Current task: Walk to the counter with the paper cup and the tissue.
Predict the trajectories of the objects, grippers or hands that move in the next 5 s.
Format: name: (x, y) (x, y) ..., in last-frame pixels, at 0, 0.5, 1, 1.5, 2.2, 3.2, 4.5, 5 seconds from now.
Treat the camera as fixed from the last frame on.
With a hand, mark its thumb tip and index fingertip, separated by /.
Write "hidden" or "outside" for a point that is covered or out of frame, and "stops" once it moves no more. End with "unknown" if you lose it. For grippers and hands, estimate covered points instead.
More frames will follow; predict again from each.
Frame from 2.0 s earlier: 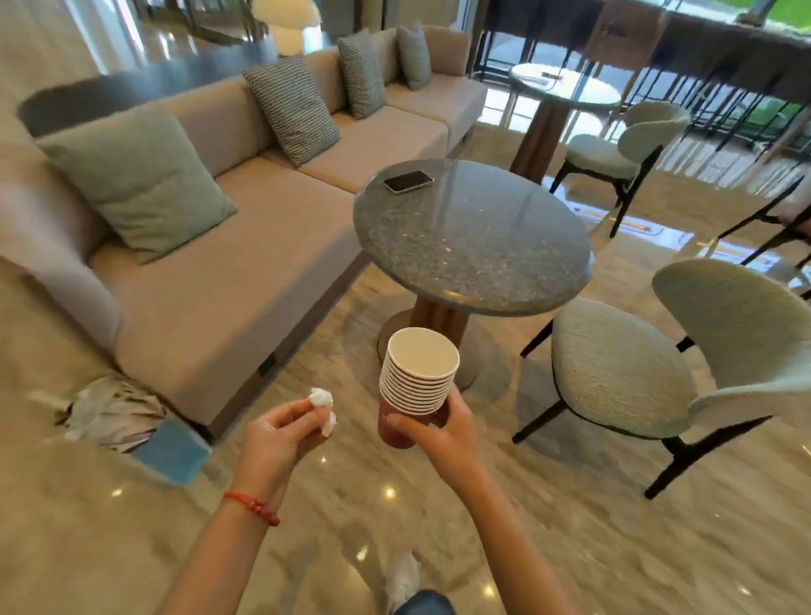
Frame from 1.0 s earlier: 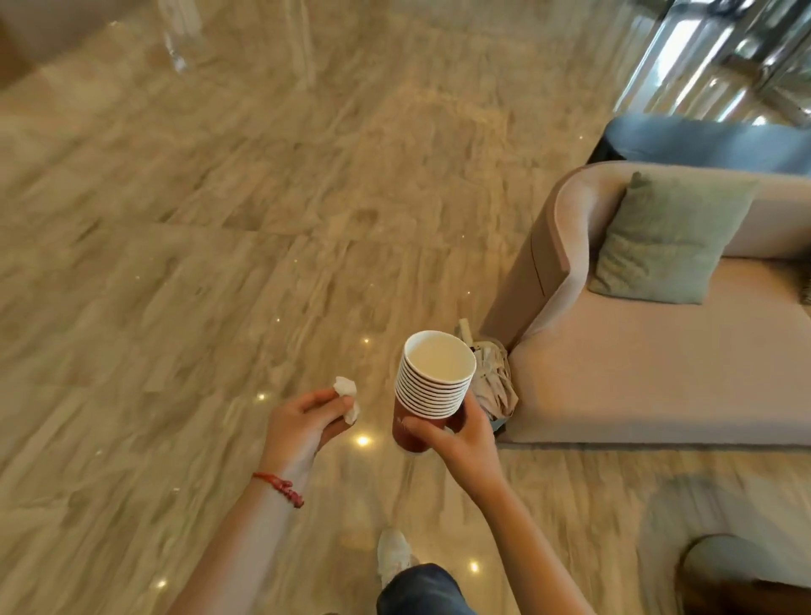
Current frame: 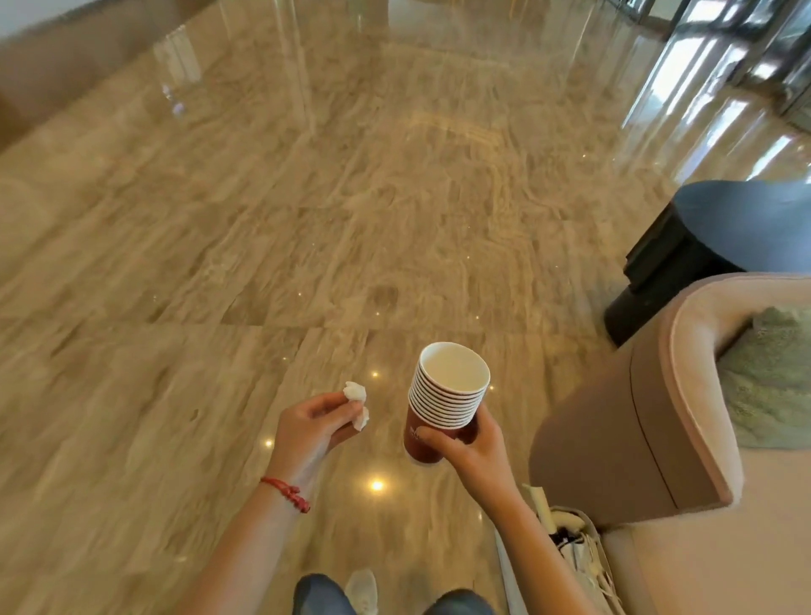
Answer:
stack of red paper cups: (445, 398) (451, 240) (449, 139) (445, 81) (456, 31) outside outside outside
crumpled white tissue: (357, 403) (397, 242) (410, 146) (410, 82) (430, 39) (452, 1) outside outside
left hand: (362, 403)/(367, 397) (399, 243)/(400, 237) (410, 148)/(412, 142) (410, 83)/(412, 81) (431, 40)/(431, 37) (452, 1)/(452, 1) outside outside
right hand: (418, 435)/(439, 396) (432, 260)/(447, 240) (437, 147)/(446, 144) (432, 88)/(442, 85) (449, 34)/(455, 35) outside outside outside

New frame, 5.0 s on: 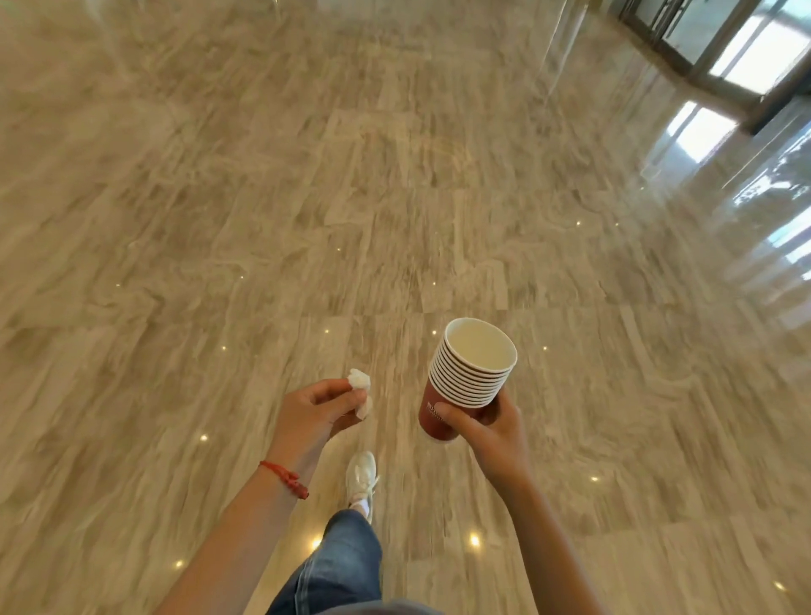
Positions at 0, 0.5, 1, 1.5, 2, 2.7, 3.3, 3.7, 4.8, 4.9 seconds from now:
stack of red paper cups: (469, 375) (446, 186) (445, 78) (431, 22) outside outside outside outside outside outside
crumpled white tissue: (361, 391) (368, 187) (389, 89) (385, 28) outside outside outside outside outside outside
left hand: (365, 392)/(365, 384) (370, 189)/(371, 182) (389, 90)/(389, 87) (386, 30)/(387, 25) (400, 0)/outside outside outside outside outside outside
right hand: (434, 412)/(456, 379) (422, 208)/(439, 189) (429, 90)/(440, 83) (418, 29)/(427, 27) (426, 7)/outside outside outside outside outside outside

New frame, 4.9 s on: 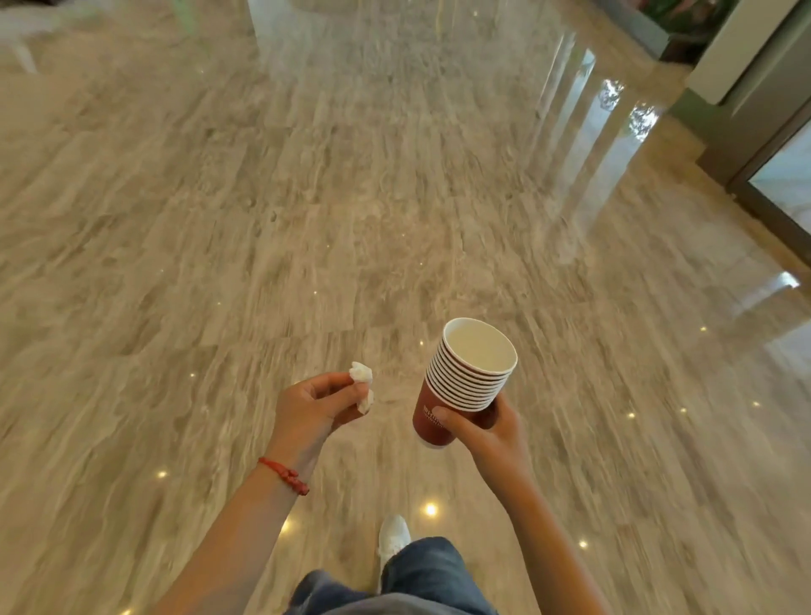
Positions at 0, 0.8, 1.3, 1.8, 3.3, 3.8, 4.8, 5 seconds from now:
stack of red paper cups: (465, 378) (434, 125) (441, 62) (433, 26) outside outside outside outside
crumpled white tissue: (362, 384) (377, 123) (402, 71) (402, 28) outside outside outside outside
left hand: (367, 385)/(368, 378) (378, 125)/(380, 118) (403, 72)/(403, 69) (404, 29)/(404, 26) outside outside outside outside
right hand: (433, 417)/(454, 381) (416, 142)/(427, 128) (428, 70)/(436, 67) (423, 36)/(429, 29) outside outside outside outside

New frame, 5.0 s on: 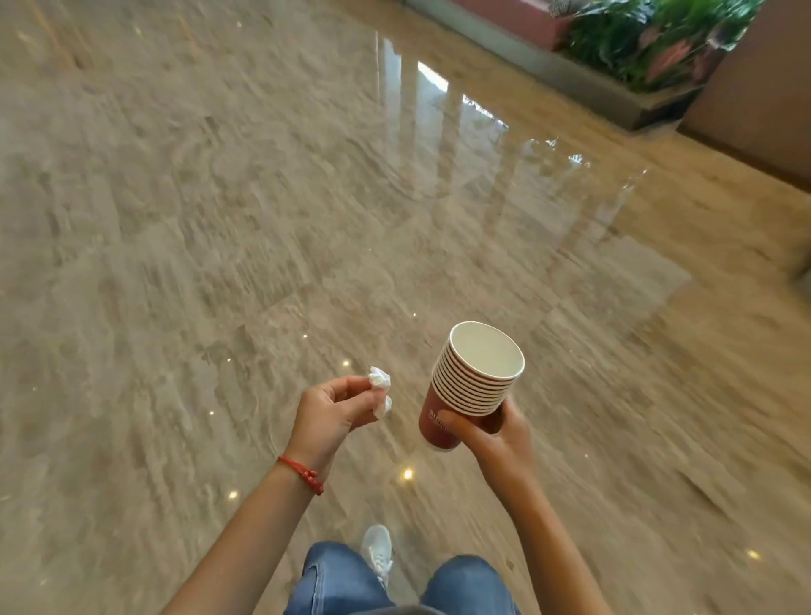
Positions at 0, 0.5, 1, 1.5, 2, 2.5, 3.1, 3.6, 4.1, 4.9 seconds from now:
stack of red paper cups: (471, 382) (555, 290) (634, 262) (680, 193) (764, 147) outside outside outside outside outside
crumpled white tissue: (380, 388) (480, 282) (571, 244) (628, 164) (699, 135) (810, 89) outside outside outside outside
left hand: (387, 389)/(385, 384) (486, 283)/(483, 282) (573, 247)/(576, 244) (628, 171)/(634, 162) (696, 142)/(708, 130) (805, 96)/outside outside outside outside outside
right hand: (439, 422)/(459, 389) (517, 309)/(545, 293) (596, 271)/(625, 263) (643, 202)/(670, 195) (734, 150)/(751, 154) outside outside outside outside outside

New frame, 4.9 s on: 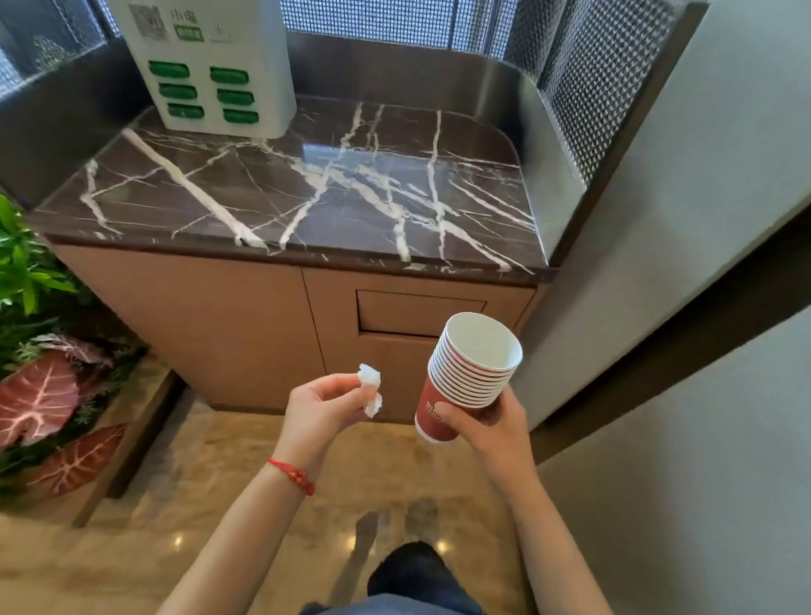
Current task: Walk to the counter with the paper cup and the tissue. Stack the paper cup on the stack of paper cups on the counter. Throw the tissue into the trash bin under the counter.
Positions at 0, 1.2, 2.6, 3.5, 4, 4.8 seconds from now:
stack of red paper cups: (468, 373) (455, 142) (486, 95) (495, 95) stops
crumpled white tissue: (370, 387) (393, 166) (426, 127) (424, 126) (420, 132) (402, 174)
left hand: (377, 392)/(377, 384) (396, 168)/(396, 160) (427, 131)/(430, 122) (425, 131)/(429, 120) (423, 133)/(424, 129) (405, 175)/(404, 170)
right hand: (437, 415)/(458, 368) (430, 177)/(457, 153) (467, 112)/(491, 106) (480, 123)/(500, 115) (476, 124)/(491, 120) (439, 195)/(459, 176)

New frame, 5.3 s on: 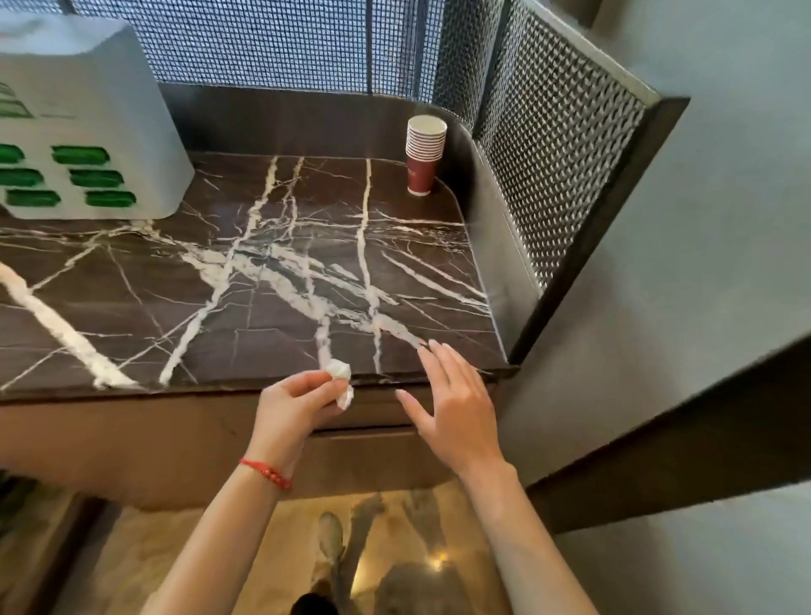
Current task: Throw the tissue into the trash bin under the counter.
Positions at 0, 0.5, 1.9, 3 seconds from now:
crumpled white tissue: (341, 382) (328, 452) (346, 426) hidden
brown wooden trash bin flap: (375, 411) (375, 411) (363, 400) (361, 406)
left hand: (344, 380)/(342, 375) (333, 452)/(337, 446) (348, 426)/(351, 425) (347, 428)/(348, 420)
right hand: (402, 393)/(423, 350) (394, 462)/(414, 420) (382, 437)/(390, 404) (382, 444)/(390, 412)

